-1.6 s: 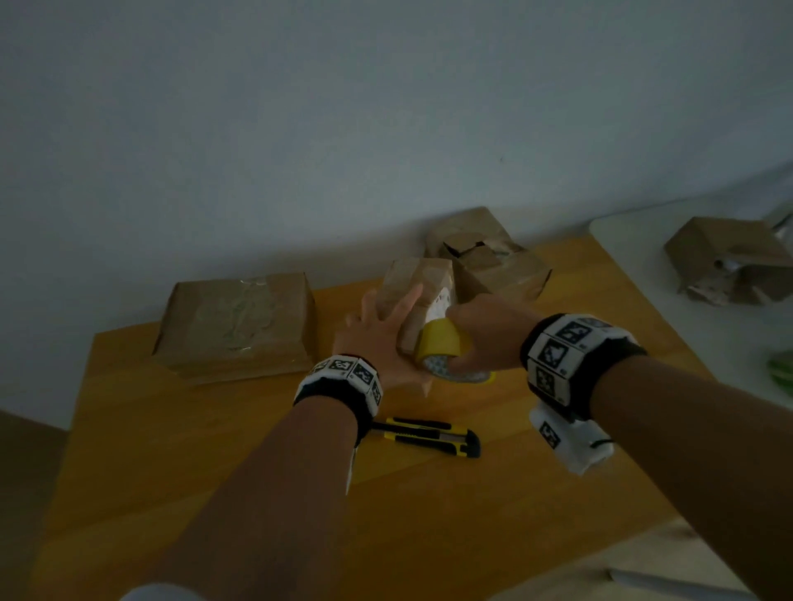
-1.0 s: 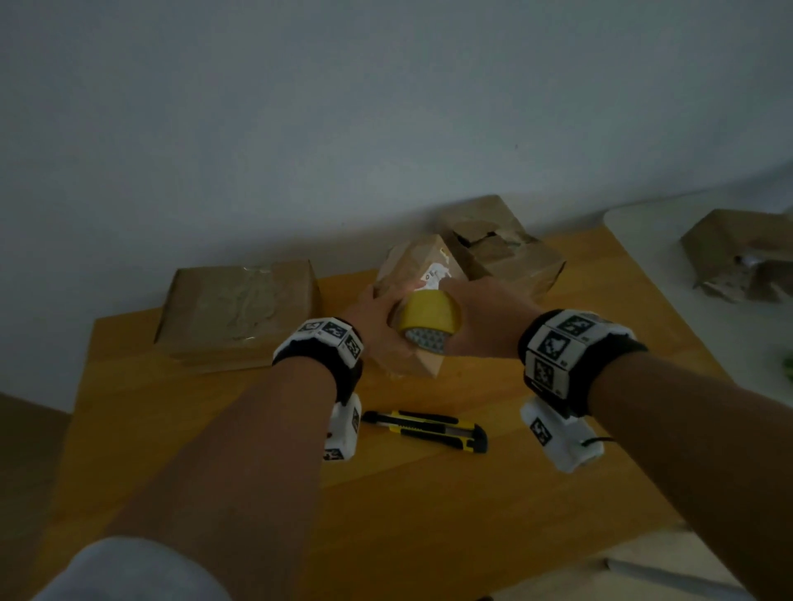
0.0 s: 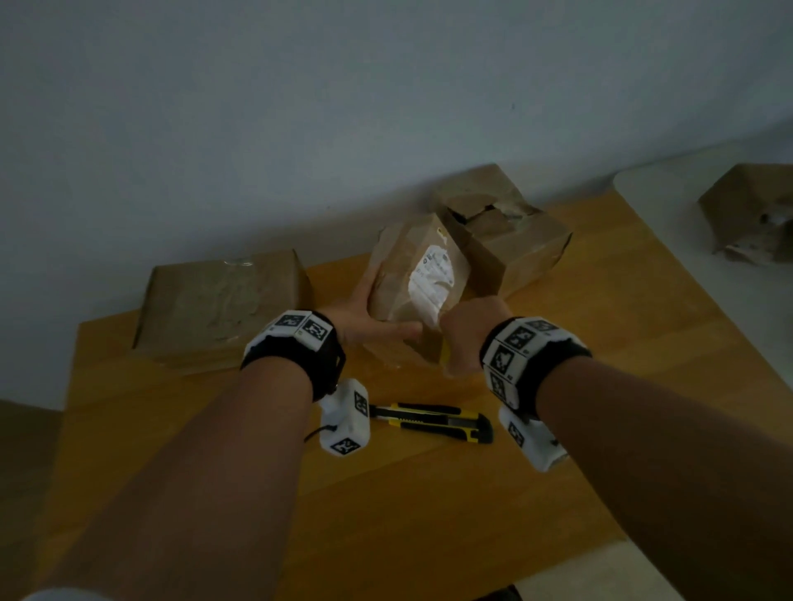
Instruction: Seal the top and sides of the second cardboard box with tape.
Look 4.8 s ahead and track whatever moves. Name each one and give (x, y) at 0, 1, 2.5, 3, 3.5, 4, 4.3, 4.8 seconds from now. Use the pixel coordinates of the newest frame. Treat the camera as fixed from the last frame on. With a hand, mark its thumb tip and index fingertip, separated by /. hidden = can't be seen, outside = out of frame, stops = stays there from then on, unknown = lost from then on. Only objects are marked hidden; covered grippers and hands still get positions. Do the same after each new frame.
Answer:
small cardboard box with white label: (416, 285) (398, 257) (404, 310) (414, 306) (407, 306) (420, 329) (428, 327) (432, 317)
yellow tape roll: (450, 354) (503, 294) (399, 243) (418, 248) (410, 256) (407, 278) (428, 304) (468, 365)
left hand: (428, 330)/(381, 264) (379, 234)/(366, 250) (418, 324)/(376, 238) (399, 280)/(373, 257) (355, 246)/(362, 271) (381, 304)/(378, 285) (374, 298)/(376, 302) (383, 289)/(379, 290)
right hand: (442, 364)/(456, 342) (475, 286)/(508, 274) (412, 215)/(416, 196) (404, 225)/(392, 193) (412, 263)/(423, 207) (407, 291)/(409, 225) (399, 293)/(413, 258) (420, 336)/(446, 321)

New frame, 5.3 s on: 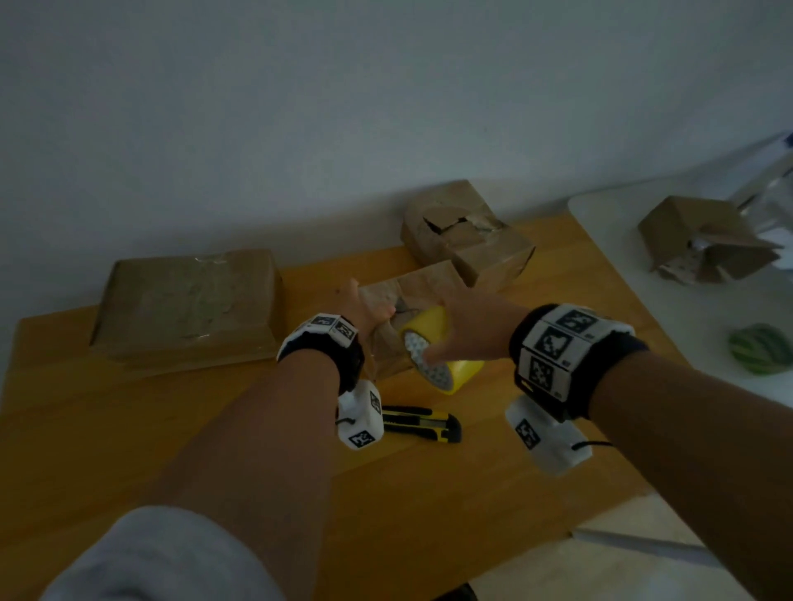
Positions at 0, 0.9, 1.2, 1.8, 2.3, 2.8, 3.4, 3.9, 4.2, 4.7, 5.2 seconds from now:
small cardboard box with white label: (409, 313) (410, 308) (380, 337) (406, 340) (403, 326) (397, 327) (384, 314) (402, 316) (404, 314) (391, 323) (381, 341)
yellow tape roll: (440, 351) (450, 365) (411, 286) (400, 292) (445, 342) (422, 307) (418, 311) (455, 360) (449, 363) (424, 313) (367, 292)
left hand: (395, 309)/(355, 284) (403, 364)/(393, 289) (376, 312)/(370, 313) (395, 365)/(372, 305) (402, 325)/(382, 297) (381, 294)/(376, 281) (353, 293)/(365, 287) (370, 307)/(369, 306) (412, 358)/(376, 307) (394, 341)/(369, 310) (390, 373)/(362, 301)
right hand: (417, 358)/(434, 325) (415, 364)/(422, 318) (405, 294)/(411, 240) (399, 294)/(390, 235) (418, 330)/(415, 305) (418, 317)/(415, 262) (398, 315)/(418, 281) (428, 362)/(463, 351) (423, 364)/(453, 349) (410, 317)/(415, 264) (355, 293)/(355, 240)

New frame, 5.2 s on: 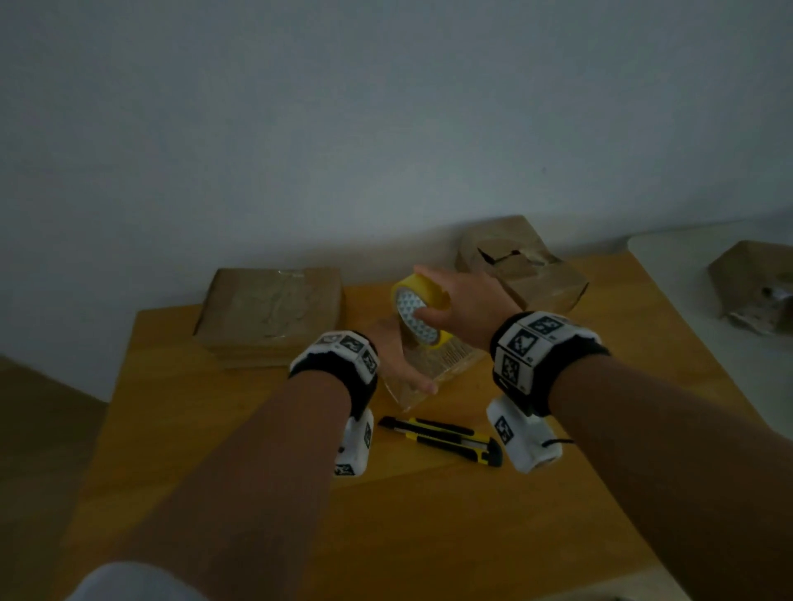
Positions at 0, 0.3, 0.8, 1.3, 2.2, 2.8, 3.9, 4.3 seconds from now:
small cardboard box with white label: (431, 357) (442, 359) (438, 335) (445, 335) (423, 347) (434, 337) (444, 335) (447, 334)
yellow tape roll: (423, 310) (436, 315) (479, 370) (486, 381) (420, 301) (486, 356) (479, 382) (480, 381)
left hand: (437, 387)/(416, 319) (433, 397)/(413, 339) (434, 367)/(401, 324) (441, 379)/(426, 310) (411, 331)/(400, 318) (405, 331)/(400, 326) (423, 321)/(391, 303) (447, 375)/(425, 323)
right hand: (413, 309)/(416, 263) (423, 311)/(422, 266) (441, 356)/(447, 340) (446, 369)/(447, 358) (421, 323)/(422, 255) (448, 336)/(450, 308) (466, 397)/(449, 337) (469, 398)/(467, 338)

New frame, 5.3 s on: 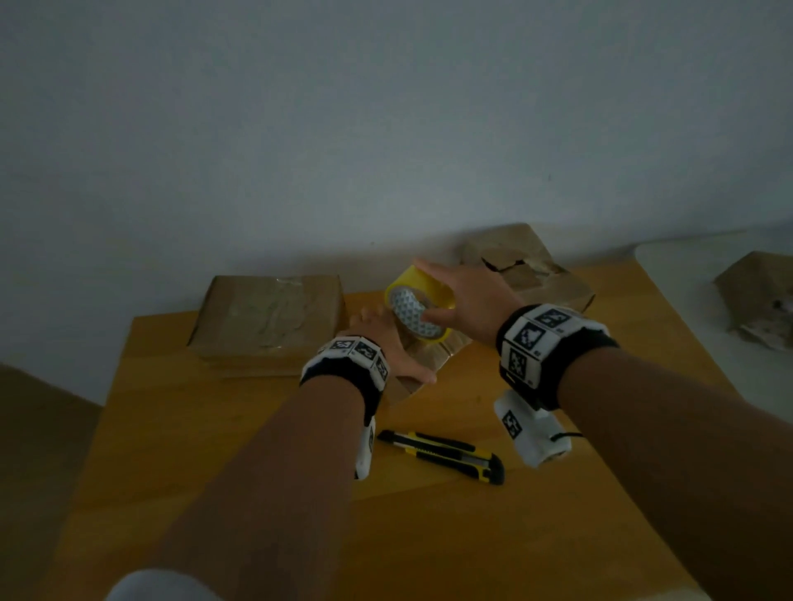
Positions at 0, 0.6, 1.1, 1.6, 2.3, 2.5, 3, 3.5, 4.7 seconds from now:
small cardboard box with white label: (424, 349) (445, 337) (442, 334) (447, 367) (450, 362) (454, 358) (459, 351) (445, 364) (440, 354)
yellow tape roll: (420, 304) (502, 385) (478, 369) (451, 314) (493, 369) (505, 407) (500, 419) (467, 314) (465, 301)
left hand: (433, 378)/(386, 310) (437, 375)/(405, 317) (435, 376)/(429, 302) (434, 350)/(422, 328) (443, 401)/(420, 312) (447, 405)/(421, 312) (453, 406)/(451, 324) (437, 346)/(423, 334) (428, 318)/(433, 301)
right hand: (419, 313)/(416, 255) (480, 380)/(465, 348) (465, 382)/(448, 330) (447, 339)/(451, 271) (454, 344)/(489, 350) (465, 375)/(496, 373) (457, 390)/(475, 379) (464, 323)/(462, 265) (457, 317)/(468, 255)

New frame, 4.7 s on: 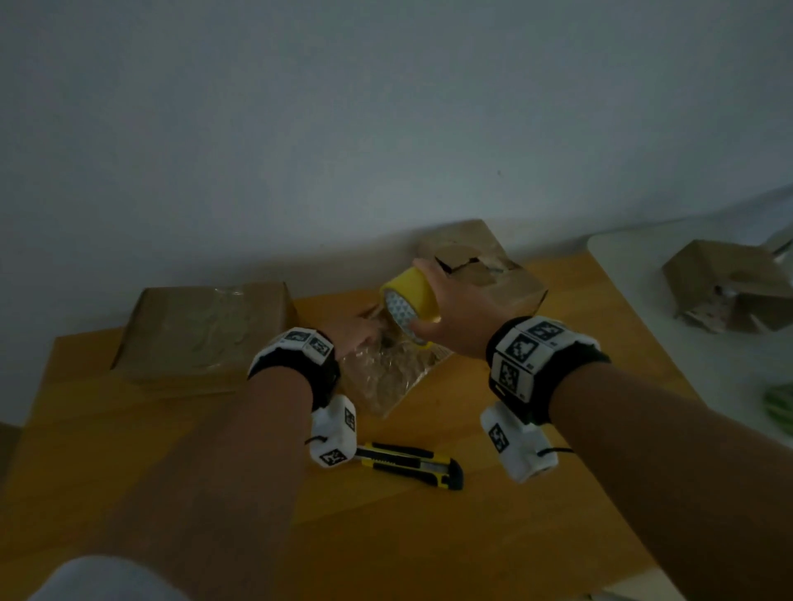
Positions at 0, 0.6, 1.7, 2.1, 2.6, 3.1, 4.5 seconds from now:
small cardboard box with white label: (394, 359) (402, 359) (412, 346) (407, 333) (391, 317) (385, 319) (382, 335)
yellow tape roll: (413, 306) (405, 312) (472, 399) (444, 399) (395, 384) (379, 409) (337, 397)
left hand: (379, 324)/(386, 305) (409, 383)/(370, 304) (407, 387)/(411, 296) (398, 375)/(422, 314) (367, 329)/(363, 343) (399, 363)/(391, 372) (359, 362)/(348, 369)
right hand: (405, 323)/(415, 257) (396, 311)/(409, 262) (445, 410)/(433, 358) (438, 380)/(442, 365) (418, 348)/(407, 324) (418, 339)/(405, 328) (395, 479)/(403, 444)

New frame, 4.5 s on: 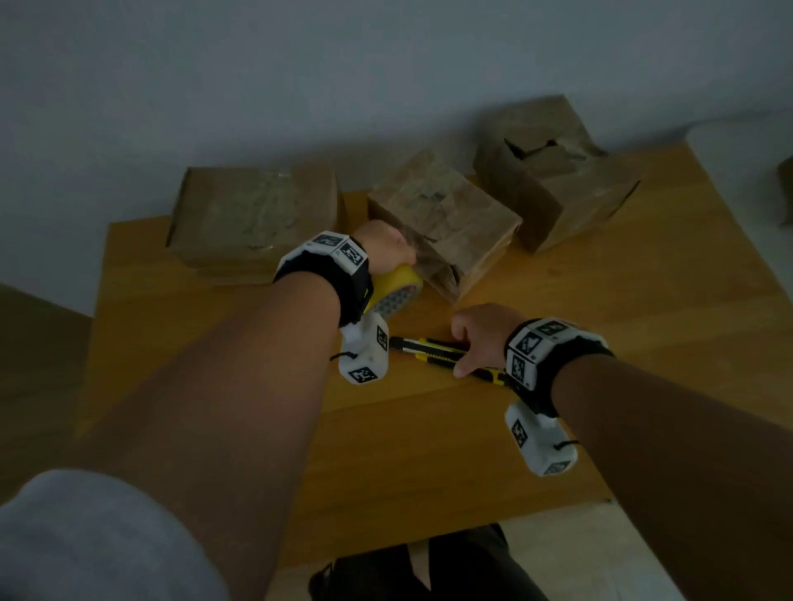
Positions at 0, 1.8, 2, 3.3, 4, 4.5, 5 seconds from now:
small cardboard box with white label: (442, 226) (442, 226) (442, 226) (442, 226) (442, 226) (443, 229) (410, 197)
yellow tape roll: (392, 291) (404, 302) (408, 302) hidden hidden hidden hidden
yellow and black utility knife: (449, 357) hidden (457, 271) (436, 363) (453, 369) stops
left hand: (417, 253)/(403, 262) (410, 276)/(404, 268) (409, 252)/(412, 245) unknown

